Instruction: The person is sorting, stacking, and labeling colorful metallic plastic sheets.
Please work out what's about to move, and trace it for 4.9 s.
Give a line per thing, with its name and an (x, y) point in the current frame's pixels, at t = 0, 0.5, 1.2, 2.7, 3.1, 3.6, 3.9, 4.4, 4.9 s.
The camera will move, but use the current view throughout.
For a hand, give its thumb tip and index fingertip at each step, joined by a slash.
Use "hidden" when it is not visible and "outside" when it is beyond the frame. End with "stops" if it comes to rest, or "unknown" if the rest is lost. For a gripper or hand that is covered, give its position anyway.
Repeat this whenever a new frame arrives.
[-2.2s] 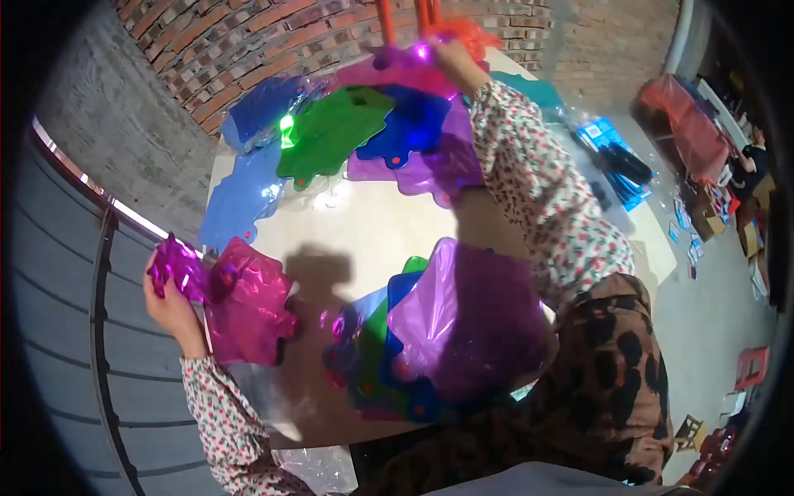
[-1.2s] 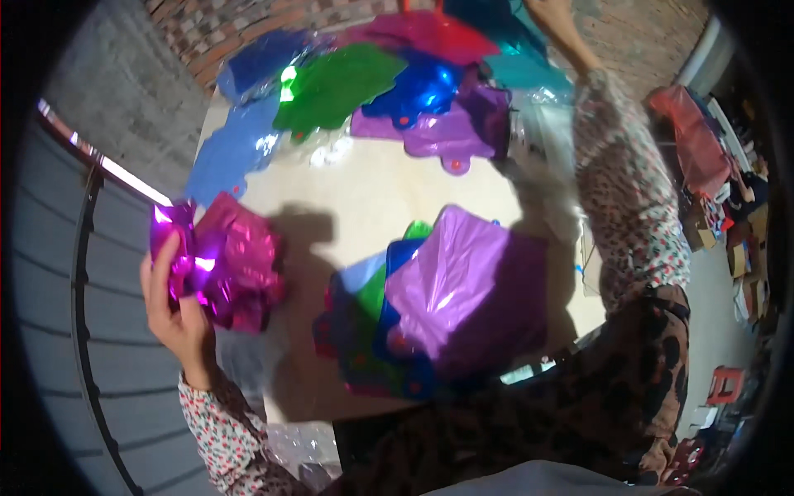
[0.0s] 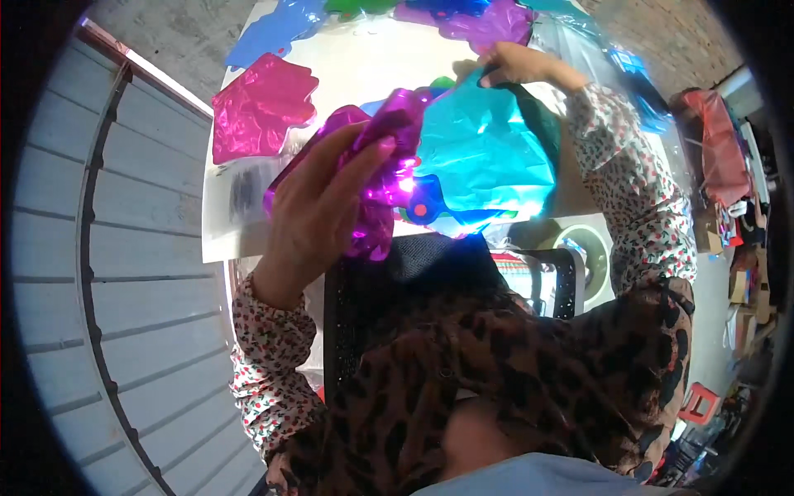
magenta foil balloon sheet: (372, 167) (407, 125) (449, 93) (492, 143) (463, 175) (474, 195) (478, 192) (485, 153) (482, 157)
stack of multicolored foil sheets: (428, 196) (428, 196) (428, 196) (427, 137) (419, 151) (443, 194) (433, 188) (449, 136) (461, 124)
left hand: (360, 180)/(379, 142) (444, 188)/(462, 166) (380, 71)/(394, 72) (457, 217)/(469, 214) (438, 233)/(446, 218) (455, 240)/(458, 224) (455, 228)/(456, 215) (449, 183)/(448, 168) (437, 158)/(462, 165)
right hand: (483, 87)/(479, 77) (451, 87)/(444, 91) (510, 55)/(501, 57) (494, 81)/(502, 75) (464, 91)/(474, 85) (427, 100)/(423, 89) (442, 97)/(448, 96) (551, 173)/(546, 188) (541, 154)/(528, 156)

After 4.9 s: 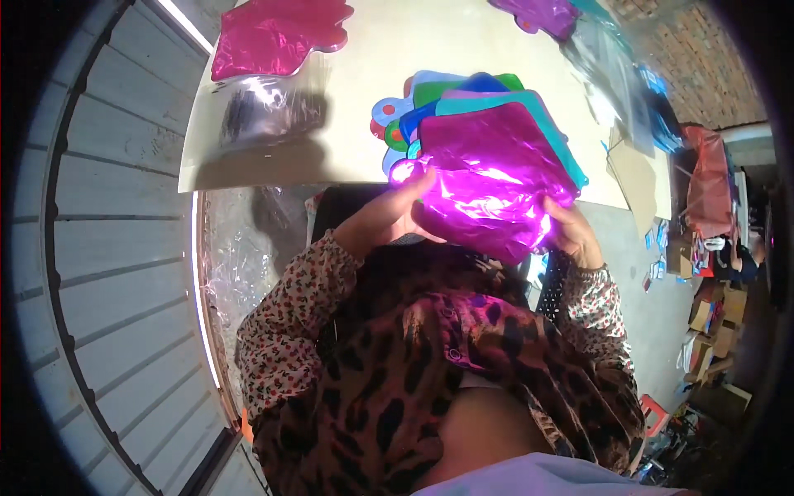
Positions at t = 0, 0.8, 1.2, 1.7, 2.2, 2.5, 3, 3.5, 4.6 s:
magenta foil balloon sheet: (486, 179) (478, 147) (476, 154) (467, 171) (441, 159) (443, 156) (450, 183) (467, 188) (466, 189)
stack of multicolored foil sheets: (481, 161) (474, 139) (465, 143) (454, 160) (435, 161) (442, 156) (448, 184) (472, 194) (467, 204)
left hand: (439, 176)/(464, 185) (453, 181)/(462, 174) (449, 183)/(461, 175) (444, 190)/(459, 181) (408, 186)/(421, 170) (416, 190)/(428, 176) (412, 209)/(427, 193) (440, 223)/(453, 208) (429, 232)/(444, 218)
right hand: (550, 190)/(534, 183) (530, 212)/(517, 210) (499, 84)/(498, 83) (448, 68)/(450, 59) (491, 96)/(482, 96) (534, 213)/(520, 228) (507, 227)/(495, 212) (519, 222)/(508, 207) (510, 254)/(508, 225)

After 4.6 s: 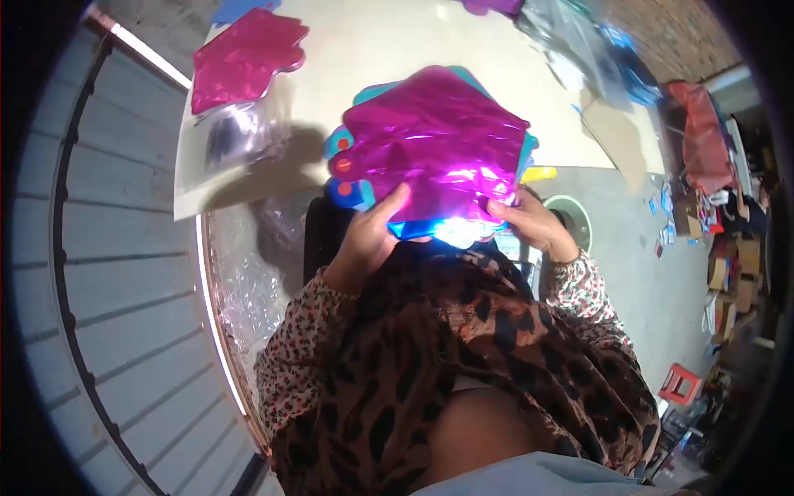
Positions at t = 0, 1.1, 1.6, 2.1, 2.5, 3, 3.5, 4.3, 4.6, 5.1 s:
magenta foil balloon sheet: (434, 146) (438, 158) (441, 145) (454, 159) (438, 135) (449, 126) (455, 121) (444, 102) (468, 121) (465, 130)
stack of multicolored foil sheets: (432, 151) (434, 157) (438, 144) (449, 155) (434, 137) (445, 132) (450, 131) stops
left hand: (402, 186)/(418, 176) (391, 194)/(400, 179) (404, 184)/(409, 166) (412, 197)/(413, 169) (423, 190)/(413, 156) (436, 181)/(446, 180) (400, 188)/(419, 182) (420, 183)/(434, 181) (420, 180)/(434, 181) (426, 178)/(437, 181)
right hand: (494, 205)/(489, 180) (531, 159)/(515, 112) (529, 179)/(525, 159) (510, 161)/(500, 157) (508, 131)/(505, 125) (469, 117)/(463, 93) (441, 127)/(430, 96) (414, 122)/(392, 99) (453, 137)/(431, 110) (414, 122)/(389, 96)

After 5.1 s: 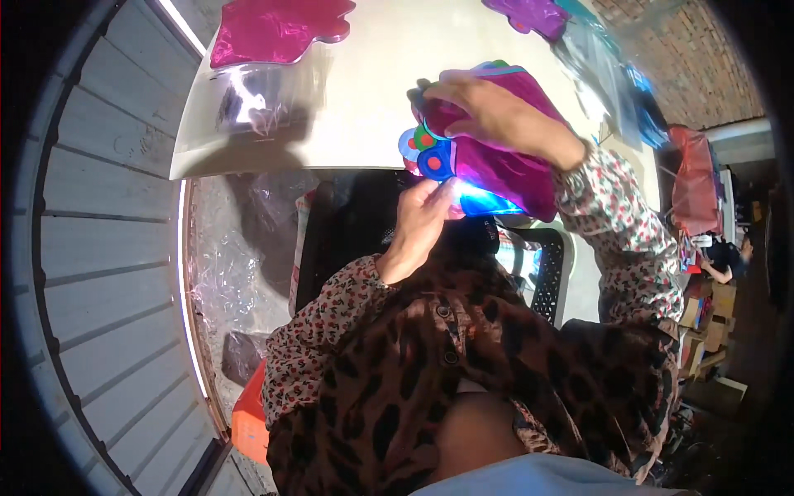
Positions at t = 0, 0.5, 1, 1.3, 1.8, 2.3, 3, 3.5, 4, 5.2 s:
magenta foil balloon sheet: (502, 143) (502, 157) (500, 171) (495, 169) (517, 169) (508, 168) (486, 169) (471, 156) (462, 157) (467, 177)
stack of multicolored foil sheets: (490, 144) (489, 150) (487, 155) (487, 154) (485, 152) (487, 154) (478, 159) (469, 153) (460, 155) (464, 168)
left hand: (455, 181)/(463, 186) (450, 186)/(459, 192) (414, 173)/(448, 185) (378, 171)/(443, 167) (432, 185)/(460, 187) (460, 194)/(468, 188) (460, 174)/(474, 174) (406, 160)/(444, 164) (427, 208)/(432, 193) (421, 210)/(432, 199)
right hand: (456, 124)/(436, 94) (442, 135)/(430, 123) (448, 163)/(437, 158) (440, 179)/(422, 175) (474, 135)/(467, 128) (452, 148)/(445, 135) (428, 143)/(416, 128) (552, 209)/(542, 216) (523, 197)/(518, 192) (538, 202)/(518, 191)

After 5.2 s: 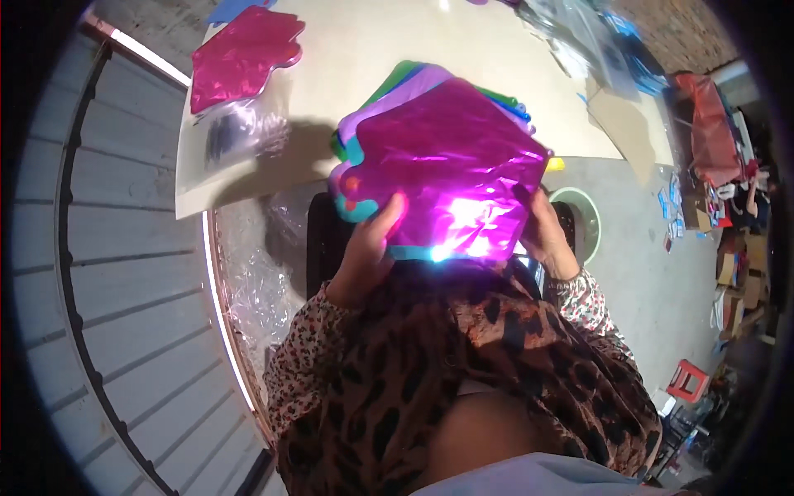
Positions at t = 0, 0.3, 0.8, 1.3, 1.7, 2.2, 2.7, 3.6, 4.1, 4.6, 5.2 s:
magenta foil balloon sheet: (449, 170) (435, 148) (430, 132) (421, 139) (407, 139) (437, 155) (431, 146) (431, 146) (399, 103) (396, 100) (412, 99)
stack of multicolored foil sheets: (444, 161) (434, 147) (429, 138) (419, 143) (407, 142) (437, 158) (430, 149) (430, 149) (396, 106) (394, 103) (409, 102)
left hand: (402, 213)/(415, 200) (400, 196)/(413, 178) (405, 178)/(424, 163) (407, 207)/(401, 175) (388, 208)/(387, 182) (404, 221)/(410, 196) (417, 219)/(400, 176) (407, 201)/(399, 169) (359, 127)/(359, 106) (342, 112)/(347, 121) (486, 235)/(486, 235)
right hand: (534, 183)/(513, 174) (519, 159)/(498, 159) (506, 168)/(496, 178) (516, 106)/(494, 58) (497, 99)/(460, 59) (520, 181)/(499, 193) (512, 163)/(501, 177) (540, 123)/(525, 93) (535, 262)/(532, 259) (552, 444)/(556, 438) (534, 250)/(531, 249)

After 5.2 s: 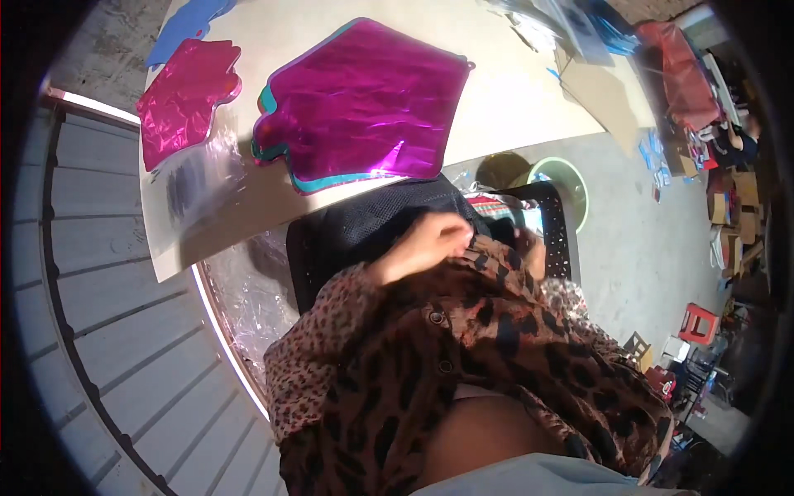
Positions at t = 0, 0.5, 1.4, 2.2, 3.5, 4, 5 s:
black phone: hidden hidden hidden (461, 164) (474, 151) (468, 151) (463, 144)
left hand: (466, 231)/(467, 230) (465, 137)/(455, 125) (448, 143)/(447, 134) (448, 149)/(450, 144) (443, 142)/(440, 130) (419, 178)/(422, 166) (273, 220)/(277, 210)
right hand: (520, 228)/(517, 228) (487, 130)/(483, 121) (455, 139)/(459, 128) (452, 133)/(455, 128) (457, 152)/(480, 135) (454, 155)/(484, 135) (466, 138)/(470, 133)

